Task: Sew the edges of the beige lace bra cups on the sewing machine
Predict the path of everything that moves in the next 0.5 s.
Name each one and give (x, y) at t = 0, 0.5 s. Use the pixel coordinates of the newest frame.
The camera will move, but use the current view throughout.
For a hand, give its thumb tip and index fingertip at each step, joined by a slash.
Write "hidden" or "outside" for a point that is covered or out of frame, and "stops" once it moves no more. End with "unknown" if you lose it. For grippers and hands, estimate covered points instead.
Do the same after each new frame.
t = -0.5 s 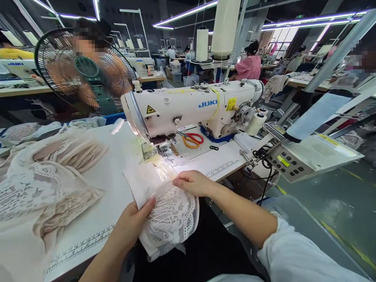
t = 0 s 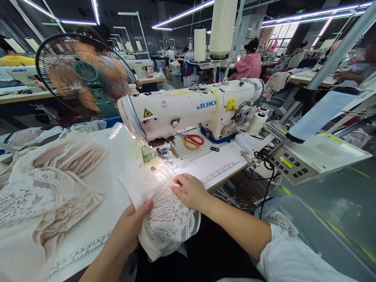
beige lace bra piece: (164, 213) (183, 231)
left hand: (157, 202)/(158, 198) (171, 206)/(175, 204)
right hand: (174, 187)/(176, 186) outside/(174, 277)

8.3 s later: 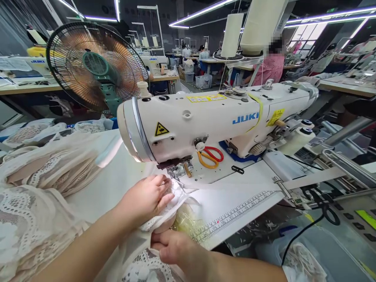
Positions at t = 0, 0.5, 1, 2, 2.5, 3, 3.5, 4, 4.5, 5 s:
beige lace bra piece: (147, 239) (149, 239) (149, 240) (144, 236) (143, 226) (141, 219) (142, 212) (142, 216) (154, 219) (156, 214)
left hand: (172, 193)/(170, 190) (175, 197)/(167, 185) (168, 198)/(166, 178) (167, 210)/(175, 206) (167, 202)/(174, 199) (156, 190)/(170, 186) (154, 180)/(164, 176) (153, 193)/(149, 200) (145, 193)/(157, 182) (152, 193)/(164, 180)
right hand: (153, 265)/(132, 250) (155, 255)/(133, 258) (170, 229)/(132, 259) (182, 202)/(185, 205) (179, 193)/(181, 199) (179, 195)/(177, 194) (181, 196)/(177, 194) (182, 195)/(179, 185) (170, 220)/(174, 225) (174, 210)/(175, 215)

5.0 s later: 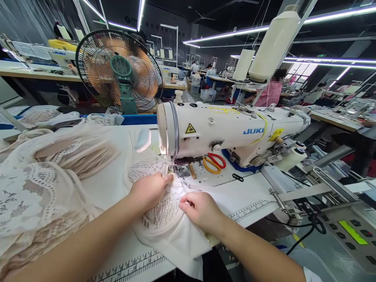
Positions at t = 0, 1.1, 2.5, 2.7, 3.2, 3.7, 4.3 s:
beige lace bra piece: (162, 208) (163, 196) (169, 189) (171, 189) (165, 183) (164, 173) (160, 165)
left hand: (160, 187)/(170, 177) (160, 221)/(158, 178) (153, 175)/(158, 156) (160, 174)/(160, 160) (182, 225)/(185, 204) (181, 218)/(186, 207) (177, 208)/(180, 202)
right hand: (180, 205)/(180, 210) (189, 206)/(182, 201) (189, 205)/(188, 201) (198, 219)/(195, 216) (209, 232)/(197, 229) (199, 217)/(193, 217) (190, 204)/(183, 197)

